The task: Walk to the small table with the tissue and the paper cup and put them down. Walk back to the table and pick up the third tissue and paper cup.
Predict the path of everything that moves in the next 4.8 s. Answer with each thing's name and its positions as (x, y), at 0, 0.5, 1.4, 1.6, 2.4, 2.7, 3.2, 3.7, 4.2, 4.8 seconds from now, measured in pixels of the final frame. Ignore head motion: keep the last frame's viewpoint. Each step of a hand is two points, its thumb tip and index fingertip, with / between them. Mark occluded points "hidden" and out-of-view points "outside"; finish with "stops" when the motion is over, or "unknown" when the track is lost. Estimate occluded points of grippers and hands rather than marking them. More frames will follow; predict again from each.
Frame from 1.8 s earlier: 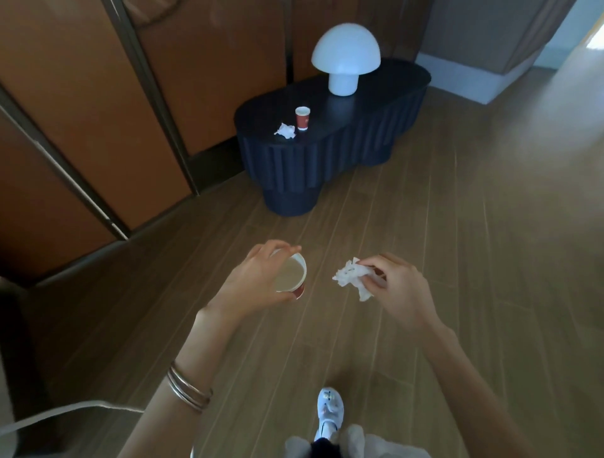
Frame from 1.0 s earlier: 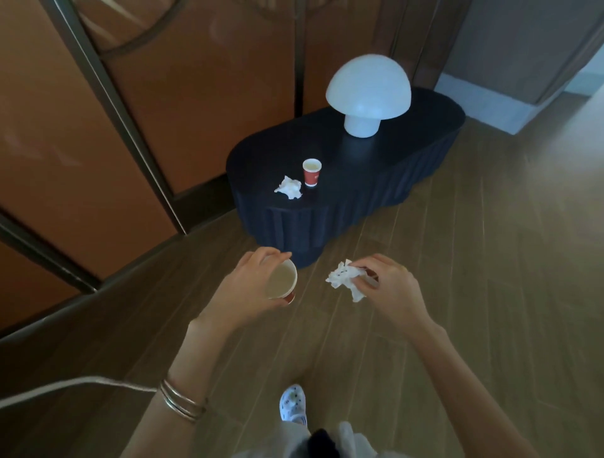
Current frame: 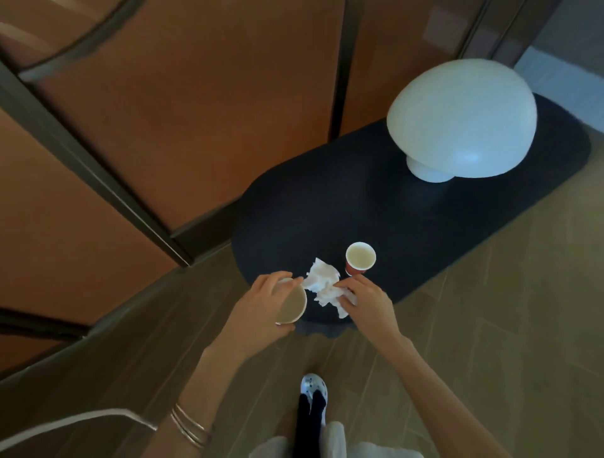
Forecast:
red paper cup: (292, 303) (292, 272) (346, 234) (368, 232) (369, 260) (367, 256) (367, 256) (367, 256) hidden hidden
crumpled white tissue: (332, 297) (317, 280) (325, 281) (325, 281) (325, 281) (325, 281) (325, 281) (325, 281) hidden hidden
left hand: (297, 323)/(301, 274) (295, 287)/(295, 252) (349, 251)/(356, 211) (371, 247)/(376, 208) (375, 277)/(371, 243) (370, 261)/(356, 237) (300, 327)/(273, 308) outside unknown
right hand: (340, 296)/(336, 286) (325, 277)/(324, 268) (390, 257)/(404, 227) (396, 250)/(404, 219) (405, 254)/(404, 230) (400, 245)/(395, 222) (332, 280)/(313, 255) outside unknown

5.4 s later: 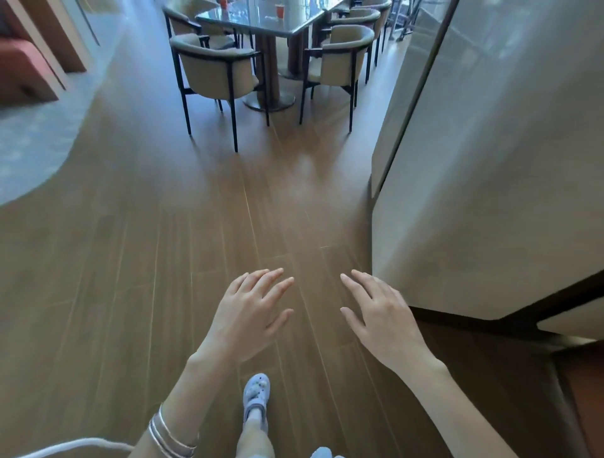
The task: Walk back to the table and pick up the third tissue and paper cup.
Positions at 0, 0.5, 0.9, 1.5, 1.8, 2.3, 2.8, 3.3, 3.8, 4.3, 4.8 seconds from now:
left hand: (290, 309)/(288, 283) (224, 176)/(224, 155) (225, 139)/(224, 124) (243, 75)/(241, 65) (241, 62)/(240, 53) (242, 34)/(243, 27) (263, 15)/(263, 10) (272, 10)/(272, 6) outside outside outside
right hand: (345, 310)/(347, 277) (266, 179)/(268, 155) (261, 136)/(262, 120) (269, 73)/(268, 61) (264, 60)/(264, 49) (261, 31)/(263, 23) (280, 12)/(281, 5) (289, 7)/(289, 2) outside outside outside

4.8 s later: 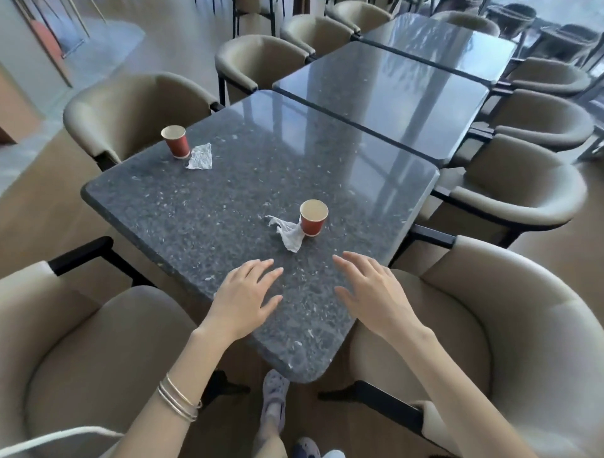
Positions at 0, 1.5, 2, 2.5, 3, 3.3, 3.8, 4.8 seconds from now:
red paper cup: (313, 217) (311, 233) (304, 255) (311, 284) (327, 381) outside outside outside
twisted white tissue: (288, 232) (278, 239) (277, 250) (276, 281) (273, 382) outside outside outside
left hand: (280, 294)/(280, 264) (276, 251)/(282, 243) (277, 258)/(282, 252) (268, 294)/(275, 289) (269, 400)/(272, 393) outside outside outside
right hand: (336, 285)/(335, 252) (302, 239)/(307, 211) (292, 260)/(302, 231) (298, 290)/(309, 257) (311, 413)/(322, 349) outside/(292, 430) outside outside

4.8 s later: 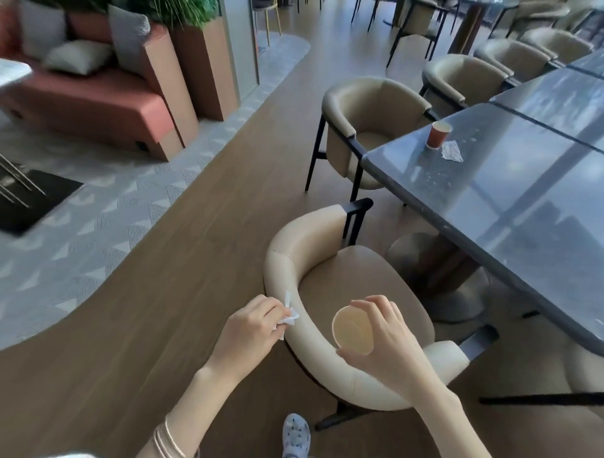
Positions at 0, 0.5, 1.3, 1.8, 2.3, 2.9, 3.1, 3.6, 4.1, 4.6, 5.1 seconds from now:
red paper cup: (353, 330) (290, 228) (277, 136) (340, 95) (389, 83) (448, 95) (450, 105) (441, 128) (451, 147) (450, 146) (442, 146)
twisted white tissue: (287, 316) (238, 220) (245, 126) (314, 90) (368, 80) (414, 90) (423, 96) (435, 111) (456, 145) (450, 145) (437, 152)
red paper cup: (438, 135) (438, 135) (438, 135) (438, 135) (438, 135) (438, 135) (438, 135) (440, 145) (442, 155) hidden hidden
flat wrinkled white tissue: (452, 151) (452, 151) (452, 151) (452, 151) (452, 151) (452, 151) (452, 151) (452, 151) (452, 151) (452, 151) (436, 158)
left hand: (279, 328)/(286, 323) (235, 231)/(237, 225) (240, 133)/(241, 128) (308, 94)/(310, 90) (363, 83)/(365, 79) (407, 94)/(411, 90) (416, 100)/(421, 96) (428, 113)/(433, 111) (451, 145)/(453, 145) (441, 146)/(451, 146) (427, 153)/(432, 152)
right hand: (335, 353)/(348, 301) (272, 240)/(292, 206) (264, 140)/(289, 123) (329, 97)/(354, 85) (378, 84)/(405, 76) (438, 94)/(465, 92) (441, 103)/(464, 103) (432, 126)/(453, 127) (442, 144)/(465, 148) (440, 145)/(463, 147) (432, 143)/(455, 146)

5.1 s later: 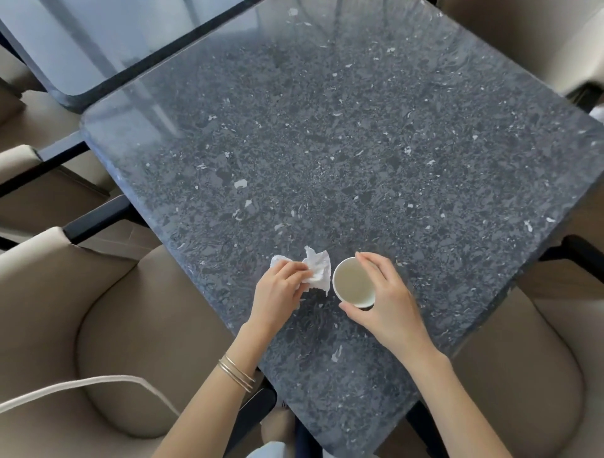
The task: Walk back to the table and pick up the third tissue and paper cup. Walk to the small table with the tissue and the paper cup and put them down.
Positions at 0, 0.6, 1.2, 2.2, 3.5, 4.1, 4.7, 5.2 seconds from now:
red paper cup: (355, 282) outside outside hidden hidden hidden hidden hidden
twisted white tissue: (302, 267) (308, 398) outside hidden hidden hidden hidden hidden
red paper cup: hidden (359, 435) outside hidden hidden hidden hidden hidden
flat wrinkled white tissue: (316, 270) (333, 402) outside hidden hidden hidden hidden hidden
left hand: (302, 288)/(308, 281) (310, 413)/(323, 403) outside unknown
right hand: (340, 302)/(355, 253) outside/(407, 422) outside unknown

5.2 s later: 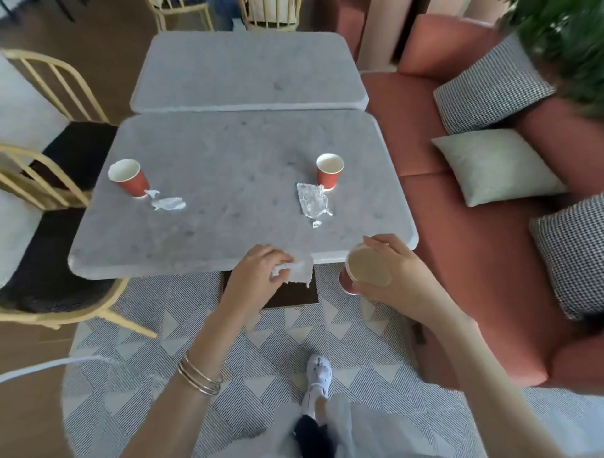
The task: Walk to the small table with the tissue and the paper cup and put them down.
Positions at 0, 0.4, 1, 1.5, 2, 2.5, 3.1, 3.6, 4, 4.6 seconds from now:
red paper cup: (366, 267) (371, 199) (339, 130) (335, 166) (336, 176) (336, 177) (335, 177) (324, 180) (290, 188) (232, 184)
twisted white tissue: (282, 269) (298, 217) hidden hidden hidden hidden hidden hidden hidden hidden
red paper cup: (348, 280) (355, 209) (326, 137) hidden hidden hidden hidden hidden hidden hidden
flat wrinkled white tissue: (299, 269) (314, 210) (312, 172) (305, 181) (296, 178) (296, 178) (297, 184) (288, 199) (251, 222) (168, 190)
red paper cup: (329, 172) (329, 172) (329, 172) (329, 172) hidden hidden hidden hidden hidden (227, 196)
torn wrinkled white tissue: (313, 200) (313, 200) (313, 200) (313, 200) (313, 200) (313, 200) (314, 200) (302, 214) (267, 235) (185, 204)
left hand: (286, 269)/(291, 258) (298, 218)/(302, 211) (309, 192)/(313, 187) (301, 206)/(307, 200) (310, 211)/(311, 201) (315, 227)/(315, 223) (307, 204)/(306, 193) (293, 222)/(298, 211) (260, 247)/(262, 234) (174, 212)/(179, 200)
right hand: (349, 289)/(361, 238) (360, 212)/(366, 176) (329, 138)/(340, 113) (331, 175)/(334, 151) (333, 189)/(333, 162) (332, 189)/(333, 163) (332, 189)/(332, 162) (322, 193)/(319, 167) (289, 200)/(282, 176) (227, 196)/(228, 170)

